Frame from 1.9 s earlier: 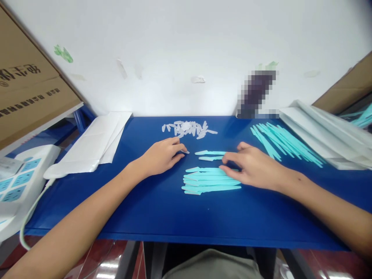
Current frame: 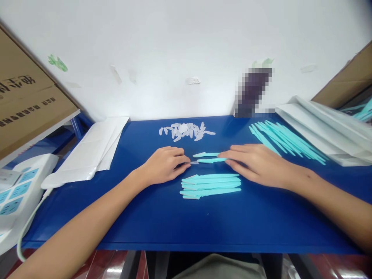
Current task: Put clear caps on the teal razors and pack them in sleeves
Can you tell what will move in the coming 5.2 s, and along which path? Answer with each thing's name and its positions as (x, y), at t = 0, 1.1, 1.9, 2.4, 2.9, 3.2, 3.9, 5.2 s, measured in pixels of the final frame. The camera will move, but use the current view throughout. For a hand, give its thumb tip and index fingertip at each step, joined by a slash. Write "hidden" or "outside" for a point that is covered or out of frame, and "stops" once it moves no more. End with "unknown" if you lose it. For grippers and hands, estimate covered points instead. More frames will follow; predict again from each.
teal razor: (213, 176) (211, 176) (211, 168) (215, 167) (211, 166) stops
teal razor: (211, 181) (211, 181) (211, 181) (211, 181) (211, 181) (211, 181) (208, 180) (211, 172)
clear razor cap: hidden hidden (185, 159) (193, 167) (193, 166) (197, 165) stops
clear razor cap: hidden hidden (178, 141) (178, 141) (178, 141) (178, 141) (180, 145) (186, 148)
left hand: (189, 165)/(189, 163) (178, 149)/(178, 144) (178, 158)/(178, 159) (185, 167)/(186, 168) (186, 166)/(185, 169) (193, 166)/(194, 169) (176, 152)/(177, 153) (185, 155)/(188, 154)
right hand: (229, 160)/(221, 160) (223, 174)/(217, 175) (227, 170)/(222, 171) (233, 166)/(235, 171) (234, 166)/(230, 168) (231, 166)/(222, 166) (222, 181)/(221, 185) (228, 172)/(220, 174)

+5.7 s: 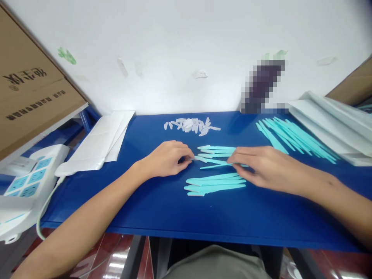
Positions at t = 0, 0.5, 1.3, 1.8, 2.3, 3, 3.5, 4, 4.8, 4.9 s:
teal razor: (213, 178) (213, 178) (213, 178) (213, 178) (212, 179) (221, 165) (222, 158) (222, 163) (216, 163) (216, 163)
clear razor cap: (195, 158) (198, 158) (202, 159) (204, 161) hidden hidden hidden hidden hidden hidden
clear razor cap: hidden hidden hidden (167, 128) (167, 129) (179, 148) (196, 163) (200, 164) stops
left hand: (191, 160)/(193, 160) (192, 160)/(197, 159) (193, 148)/(196, 147) (171, 130)/(171, 133) (167, 132)/(170, 127) (182, 155)/(179, 147) (192, 164)/(194, 165) (197, 166)/(195, 168) (178, 137)/(178, 130) (173, 135)/(174, 125)
right hand: (236, 164)/(230, 168) (238, 160)/(233, 165) (230, 165)/(226, 165) (230, 165)/(230, 165) (227, 182)/(221, 183) (231, 163)/(229, 165) (235, 160)/(228, 160) (236, 162)/(232, 167) (227, 177)/(224, 176) (228, 176)/(222, 175)

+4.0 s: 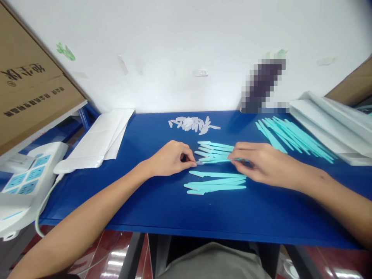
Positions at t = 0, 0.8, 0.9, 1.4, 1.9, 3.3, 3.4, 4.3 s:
teal razor: (217, 175) (216, 174) (216, 174) (218, 172) (219, 164) (221, 154) (221, 156) (217, 163)
clear razor cap: (171, 125) (171, 125) (171, 125) (181, 141) (194, 157) (197, 163) (197, 163) (200, 161)
left hand: (196, 165)/(195, 167) (178, 136)/(178, 129) (173, 134)/(174, 123) (176, 141)/(179, 142) (190, 161)/(186, 161) (193, 165)/(184, 168) (194, 165)/(184, 168) (185, 142)/(185, 136)
right hand: (236, 161)/(231, 165) (227, 175)/(223, 174) (228, 175)/(222, 173) (229, 172)/(230, 176) (234, 162)/(234, 166) (242, 157)/(233, 158) (242, 157)/(233, 160) (230, 164)/(222, 161)

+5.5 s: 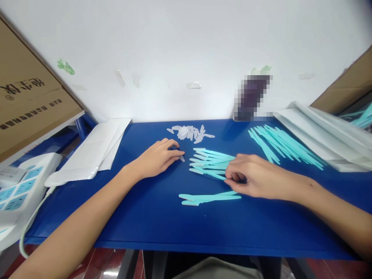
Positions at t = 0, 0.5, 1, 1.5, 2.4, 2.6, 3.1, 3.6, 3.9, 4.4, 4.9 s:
teal razor: (210, 199) (210, 199) (210, 199) (210, 199) (206, 198) (210, 196) (211, 195) (213, 197) (214, 199) (217, 196) (228, 174)
teal razor: (209, 197) (209, 197) (209, 197) (209, 197) (207, 196) (209, 195) (211, 192) (210, 192) (210, 195) (220, 193) (228, 174)
clear razor cap: (182, 159) (193, 175) (194, 175) (197, 176) (198, 179) (198, 179) (198, 179) (198, 179) (198, 179) (198, 179) hidden
clear razor cap: hidden hidden hidden hidden hidden hidden (178, 162) (186, 170) (188, 171) (191, 159) (190, 158)
left hand: (176, 157)/(184, 156) (193, 179)/(188, 179) (192, 177)/(187, 178) (196, 179)/(192, 180) (185, 146)/(203, 143) (182, 153)/(191, 148) (173, 160)/(185, 158) (180, 175)/(183, 168) (183, 170)/(184, 172) (185, 157)/(187, 158) (186, 166)/(189, 167)
right hand: (227, 180)/(238, 186) (233, 180)/(236, 184) (235, 180)/(239, 182) (231, 179)/(234, 183) (222, 194)/(218, 198) (223, 196)/(222, 199) (225, 188)/(212, 185) (227, 186)/(215, 189) (227, 188)/(219, 193) (231, 195)/(240, 197) (237, 180)/(244, 182)

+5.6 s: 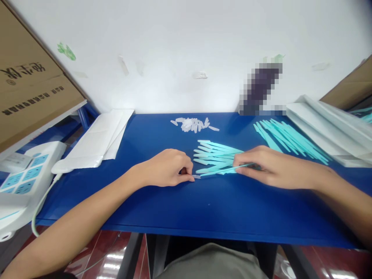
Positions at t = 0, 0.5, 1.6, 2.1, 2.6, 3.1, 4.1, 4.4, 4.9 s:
teal razor: (228, 170) (229, 171) (226, 181) (229, 177) (232, 176) (230, 171) (226, 171) (225, 171) (217, 177)
clear razor cap: (196, 177) (199, 171) (205, 174) (204, 170) hidden hidden hidden hidden hidden
clear razor cap: hidden hidden hidden (177, 155) (206, 182) (209, 177) (208, 172) (208, 173) (210, 177)
left hand: (195, 180)/(188, 180) (196, 175)/(187, 176) (201, 175)/(195, 176) (178, 158)/(180, 154) (204, 182)/(202, 181) (205, 178)/(206, 176) (205, 172)/(207, 172) (206, 174)/(207, 174) (210, 178)/(209, 178)
right hand: (237, 172)/(250, 177) (241, 169)/(248, 173) (233, 176)/(241, 182) (237, 171)/(237, 169) (239, 168)/(237, 162) (235, 168)/(239, 167) unknown

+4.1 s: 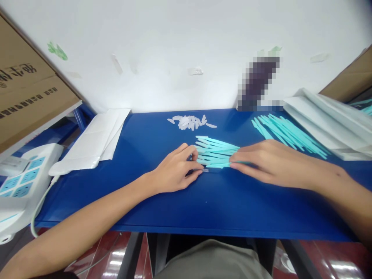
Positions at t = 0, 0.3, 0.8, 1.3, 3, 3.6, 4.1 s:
white packaging sleeve: (89, 140) (89, 140) (89, 140) (89, 140) hidden (67, 76) (136, 129)
bunch of capped teal razors: hidden hidden hidden (217, 153) (246, 134) (248, 131) (255, 141)
teal razor: (224, 168) (222, 168) (215, 175) (215, 171) hidden hidden hidden
clear razor cap: (205, 170) (206, 171) (207, 175) (197, 169) hidden hidden hidden
left hand: (202, 170)/(204, 169) (203, 171)/(205, 172) (208, 175)/(206, 176) (194, 155)/(195, 153) unknown

